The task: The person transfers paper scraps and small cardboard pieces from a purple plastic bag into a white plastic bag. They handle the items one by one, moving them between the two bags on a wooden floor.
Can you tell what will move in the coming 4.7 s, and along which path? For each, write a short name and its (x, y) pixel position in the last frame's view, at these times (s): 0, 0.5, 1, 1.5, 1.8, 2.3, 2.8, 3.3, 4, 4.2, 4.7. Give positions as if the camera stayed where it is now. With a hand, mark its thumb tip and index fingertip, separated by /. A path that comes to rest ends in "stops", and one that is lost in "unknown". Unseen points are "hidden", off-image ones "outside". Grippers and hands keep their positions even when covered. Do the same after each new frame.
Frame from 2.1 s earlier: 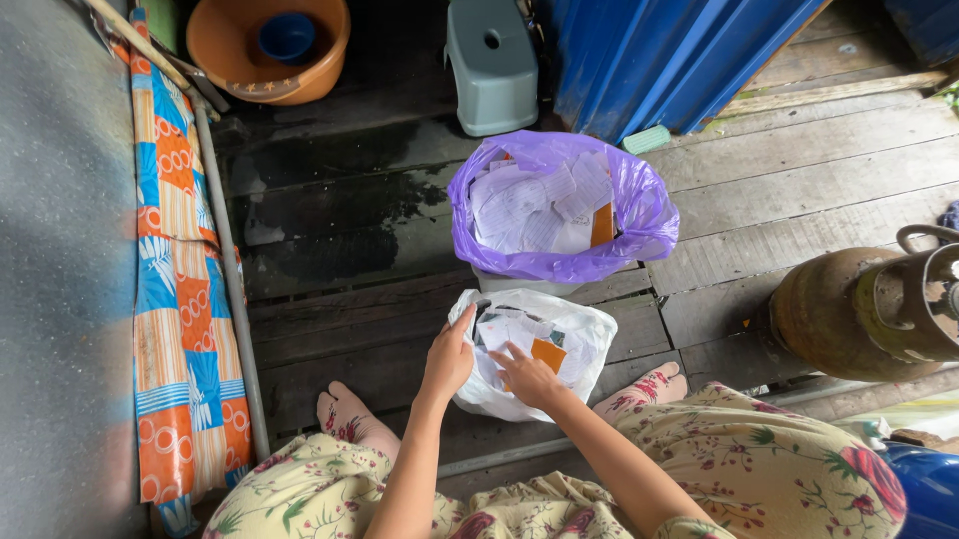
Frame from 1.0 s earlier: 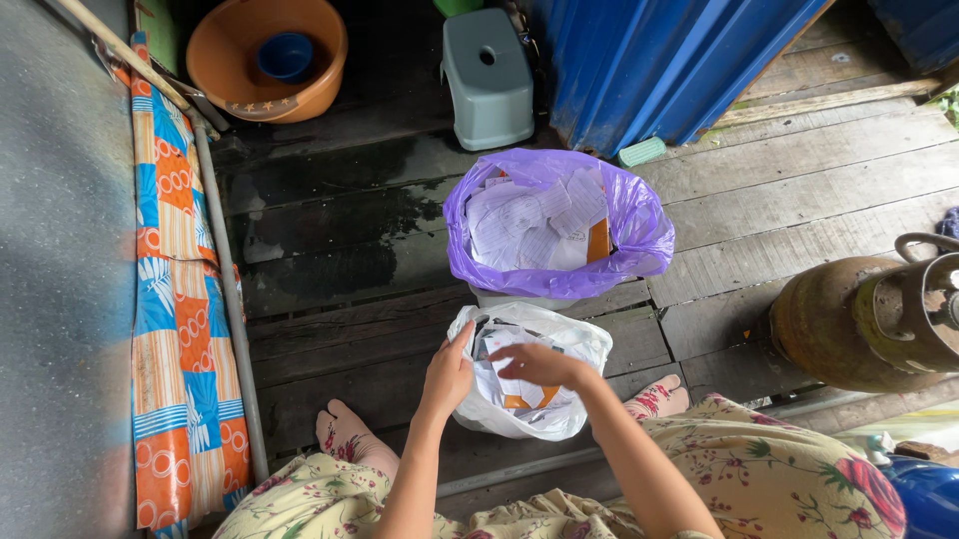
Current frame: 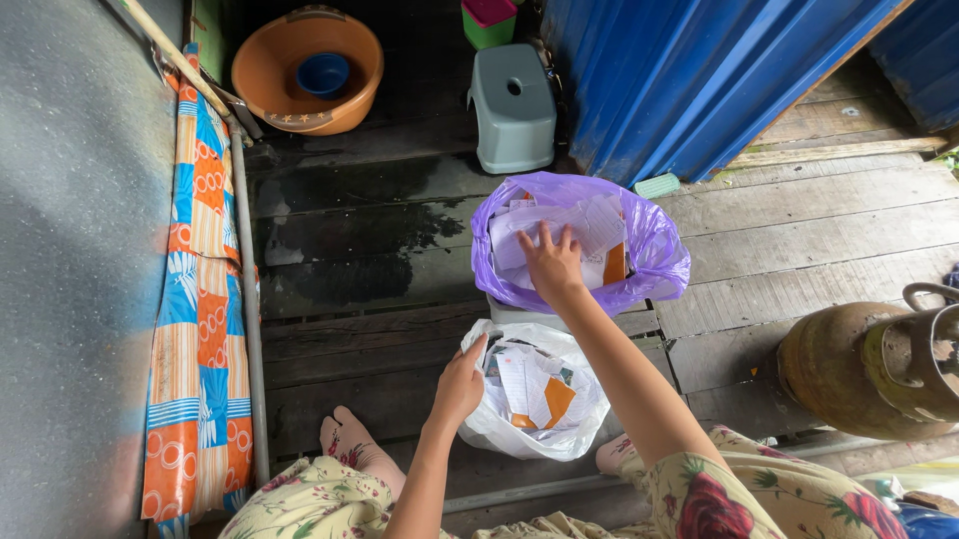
lined white paper scraps: (536, 235) (537, 234) (574, 250) (581, 242) (618, 232) (524, 376) (517, 386) (517, 388) (531, 392) stops
right hand: (542, 266)/(520, 230) (539, 247)/(528, 234) (594, 270)/(577, 265) (597, 258)/(598, 264) (628, 260)/(620, 250) (534, 377)/(545, 374) (514, 425)/(489, 408) (509, 439)/(490, 427) (538, 270)/(542, 230) (527, 287)/(531, 236) (541, 261)/(537, 237)

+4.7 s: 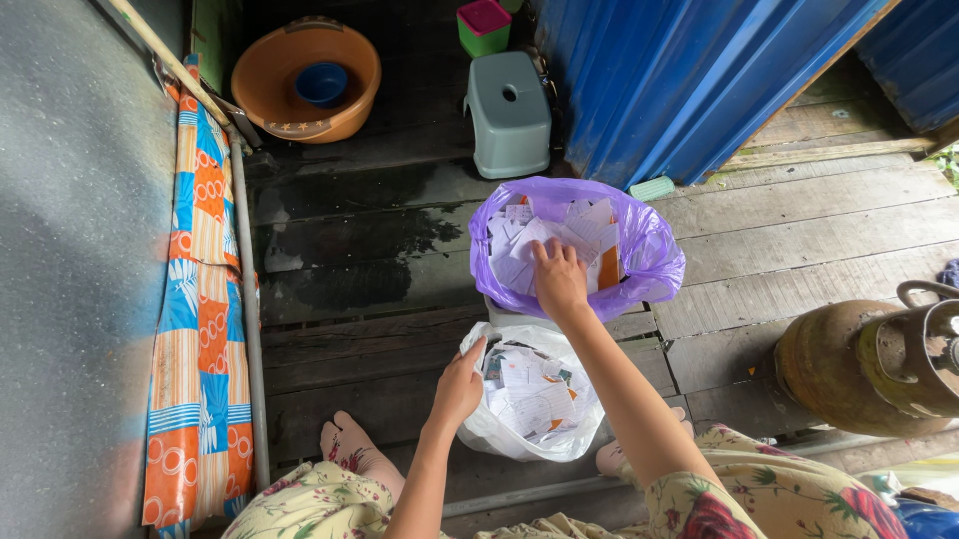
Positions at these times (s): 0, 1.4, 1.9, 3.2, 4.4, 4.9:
torn white paper scrap: (536, 246) (526, 381) (535, 399) stops
small white paper scrap: hidden (582, 260) (582, 260) (576, 235) (586, 230) (589, 235)
left hand: (470, 373)/(482, 337) (474, 378)/(486, 341) (474, 383)/(488, 346) (478, 371)/(491, 335) (486, 368)/(495, 331) (490, 378)/(499, 340)
right hand: (539, 267)/(535, 244) (546, 388)/(524, 369) (524, 434)/(499, 418) (551, 288)/(566, 235) (597, 249)/(597, 226) (571, 264)/(580, 253)

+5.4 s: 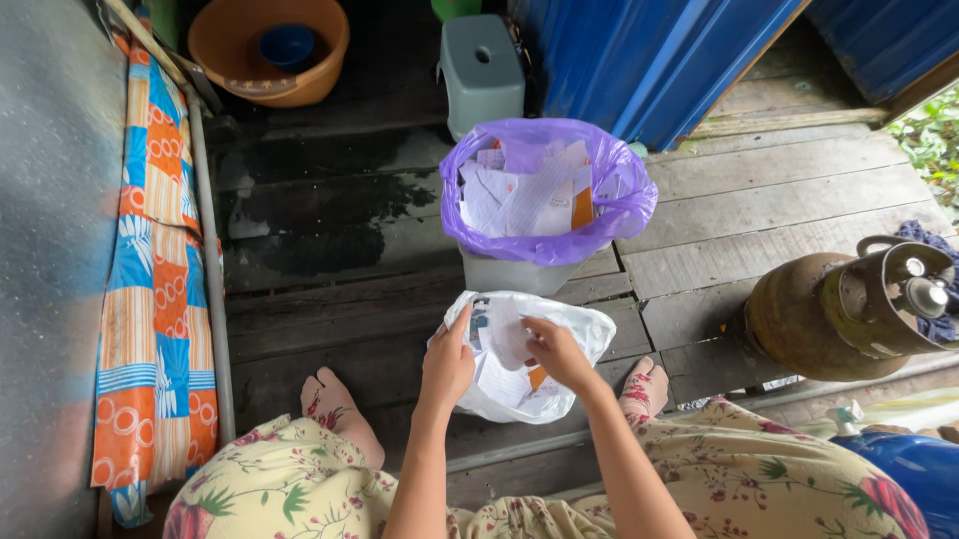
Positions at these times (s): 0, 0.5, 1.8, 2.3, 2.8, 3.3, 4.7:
orange and white cardboard piece: (557, 207) (557, 207) (557, 207) (559, 192) (557, 193) (581, 175) (520, 342)
right hand: (527, 342)/(518, 327) (490, 391)/(470, 378) (555, 217)/(567, 183) (531, 235)/(568, 179) (548, 214)/(568, 191) (598, 183)/(605, 179) (494, 377)/(498, 333)

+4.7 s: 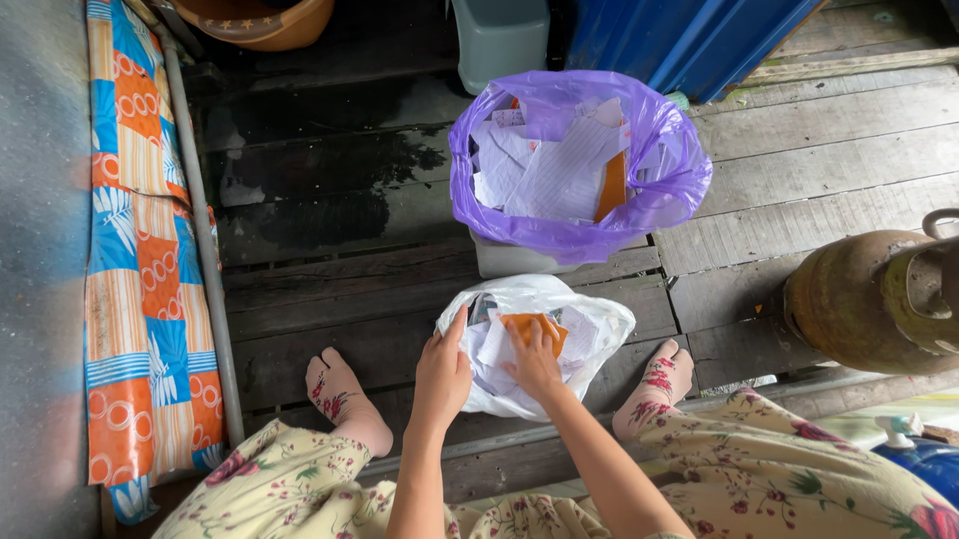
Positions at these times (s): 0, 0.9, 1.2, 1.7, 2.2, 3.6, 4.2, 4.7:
orange and white cardboard piece: (533, 332) (533, 323) (553, 362) stops
crumpled white paper scraps: (505, 168) (505, 168) (505, 168) (505, 168) (505, 168) (521, 176) (532, 328) (512, 343)
right hand: (505, 367)/(510, 321) (505, 367)/(502, 321) (499, 311)/(494, 300) (524, 246)/(515, 233) (537, 245)/(523, 235) (539, 179)/(537, 185) (556, 319)/(550, 318) (515, 353)/(498, 334)

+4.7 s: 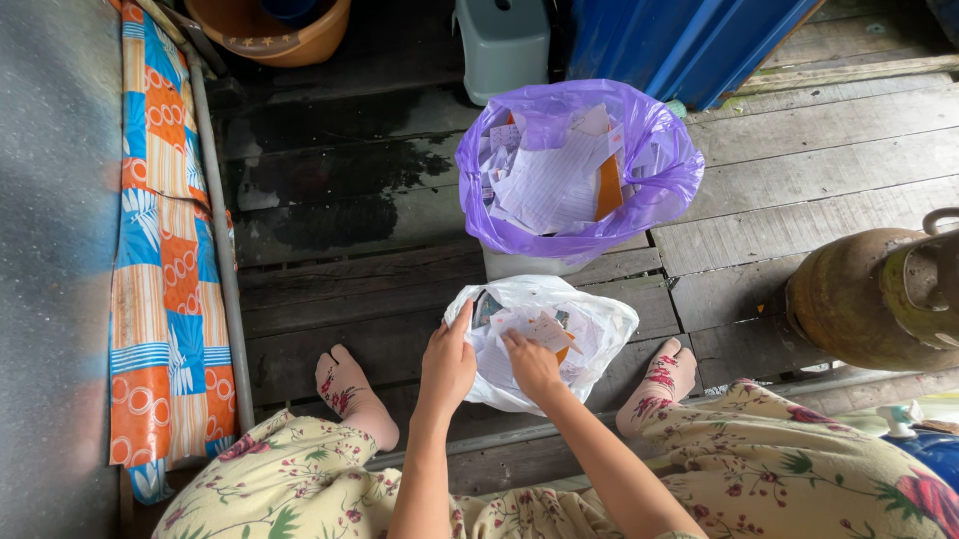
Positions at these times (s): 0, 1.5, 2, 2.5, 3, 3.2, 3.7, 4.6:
large white paper scrap: (547, 183) (526, 184) (534, 178) (539, 169) (537, 175) (546, 183) (515, 324) (520, 338)
right hand: (519, 351)/(503, 333) (526, 217)/(536, 162) (511, 222)/(537, 161) (524, 211)/(542, 167) (560, 186)/(543, 152) (592, 179)/(577, 161) (540, 324)/(519, 298) (502, 377)/(480, 356)

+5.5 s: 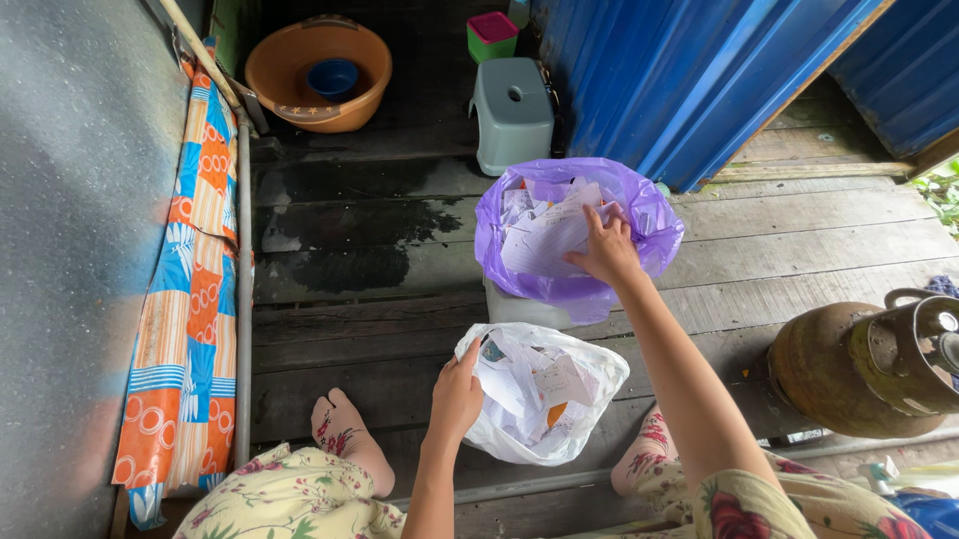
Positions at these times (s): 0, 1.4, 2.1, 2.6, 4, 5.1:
small torn paper piece: (590, 207) (594, 217) (501, 367) (513, 384) (523, 387) (523, 387)
folded white paper scrap: hidden hidden (546, 241) (546, 241) (547, 223) (590, 217)
right hand: (564, 262)/(586, 202) (609, 228)/(614, 216) (497, 376)/(506, 361) (501, 428)/(477, 413) (521, 279)/(521, 214) (591, 218)/(584, 202)

